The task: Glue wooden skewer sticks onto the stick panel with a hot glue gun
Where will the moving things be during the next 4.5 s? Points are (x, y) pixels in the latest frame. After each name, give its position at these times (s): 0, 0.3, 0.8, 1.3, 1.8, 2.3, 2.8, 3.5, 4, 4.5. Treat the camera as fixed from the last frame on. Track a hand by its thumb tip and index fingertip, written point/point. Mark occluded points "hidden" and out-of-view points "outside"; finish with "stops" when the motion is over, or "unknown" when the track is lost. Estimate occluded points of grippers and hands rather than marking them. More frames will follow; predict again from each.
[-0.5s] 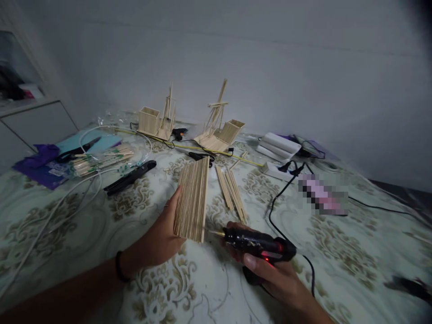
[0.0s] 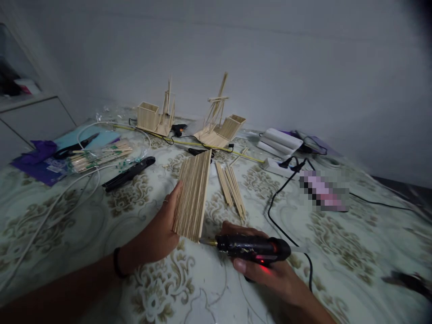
wooden stick panel: (192, 194) (192, 193) (192, 193) (193, 195) (195, 196) (195, 199) (196, 202) (197, 202) (197, 204) (198, 206)
black hot glue gun: (254, 248) (253, 248) (254, 247) (256, 246) (259, 243) (261, 239) (260, 235) (261, 234) (262, 232) (265, 230)
right hand: (228, 258)/(222, 250) (231, 261)/(222, 232) (231, 261)/(223, 232) (230, 258)/(223, 232) (230, 249)/(224, 228) (231, 245)/(223, 231) (235, 237)/(226, 220) (233, 239)/(226, 235) (233, 234)/(227, 230) (236, 231)/(230, 236)

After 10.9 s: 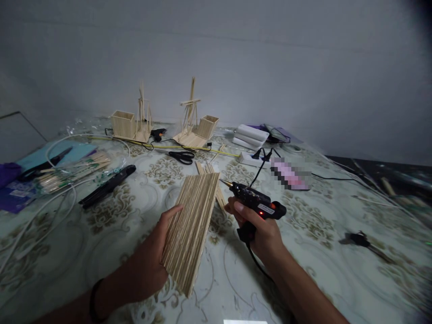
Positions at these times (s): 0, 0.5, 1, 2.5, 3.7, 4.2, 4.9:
wooden stick panel: (190, 230) (190, 231) (191, 232) hidden (180, 201) (180, 202) (176, 199)
black hot glue gun: (257, 202) (259, 201) (260, 200) (253, 195) stops
single wooden skewer stick: hidden hidden hidden hidden (248, 196) (240, 191) (205, 204)
right hand: (232, 203)/(238, 215) (234, 199)/(235, 207) (235, 199)/(237, 208) (216, 193)/(219, 191) (229, 201)/(220, 204) (224, 202)/(218, 203) (204, 224)/(203, 195)

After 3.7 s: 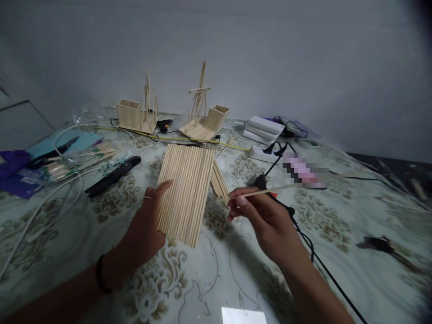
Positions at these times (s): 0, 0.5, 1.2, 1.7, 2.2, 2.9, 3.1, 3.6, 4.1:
wooden stick panel: (185, 193) (185, 195) (181, 191) (182, 192) (184, 193) (182, 192) (178, 186) stops
single wooden skewer stick: (262, 192) (252, 186) (213, 199) (212, 199) (207, 196) (206, 195) (203, 188) stops
left hand: (154, 230)/(172, 183) (154, 230)/(172, 183) (153, 227)/(167, 180) (154, 228)/(169, 181) (155, 227)/(169, 182) (154, 228)/(168, 180) (153, 226)/(165, 177) (153, 227)/(164, 179) (154, 226)/(162, 179)
right hand: (240, 196)/(229, 199) (235, 197)/(226, 198) (211, 219)/(210, 188) (208, 220)/(209, 189) (202, 228)/(205, 190) (200, 230)/(210, 221) (194, 241)/(203, 237) (193, 239)/(199, 245) (193, 238)/(198, 245)

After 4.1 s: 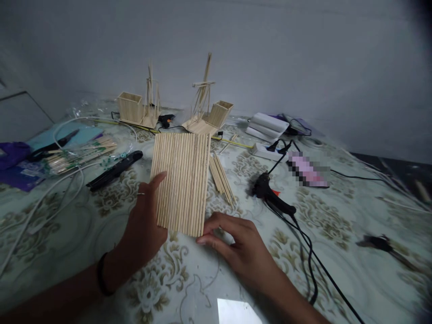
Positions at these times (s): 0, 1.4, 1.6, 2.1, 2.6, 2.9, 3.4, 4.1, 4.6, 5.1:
wooden stick panel: (181, 183) (188, 196) (188, 196) (190, 197) (189, 197) (187, 198) stops
single wooden skewer stick: (207, 184) (200, 176) (198, 176) (199, 176) (198, 176) (195, 176) stops
left hand: (156, 222)/(164, 174) (162, 187)/(152, 151) (157, 180)/(153, 151) (154, 180)/(152, 153) (154, 179)/(150, 155) (154, 177)/(150, 155) (152, 175)/(145, 154) (149, 177)/(145, 158) stops
right hand: (196, 233)/(200, 241) (232, 199)/(229, 208) (236, 195)/(230, 207) (240, 193)/(236, 200) (241, 192)/(238, 202) (242, 192)/(238, 201) (243, 191)/(238, 200) (241, 191)/(238, 203) (241, 192)/(239, 204) (253, 187)/(247, 206)

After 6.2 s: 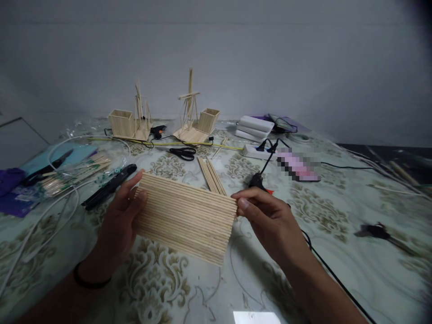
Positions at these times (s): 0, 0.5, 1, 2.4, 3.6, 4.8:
wooden stick panel: (185, 216) (184, 215) (185, 217) (188, 218) (190, 224) (190, 220)
single wooden skewer stick: (190, 186) (189, 186) (190, 187) (192, 189) (196, 193) (194, 188)
left hand: (146, 187)/(143, 174) (149, 187)/(142, 174) (150, 188)/(143, 175) (150, 191)/(145, 177) stops
right hand: (236, 199)/(232, 200) (235, 201)/(231, 203) (238, 203)/(235, 205) (238, 195)/(234, 207) (243, 196)/(231, 200) (243, 201)/(243, 196)

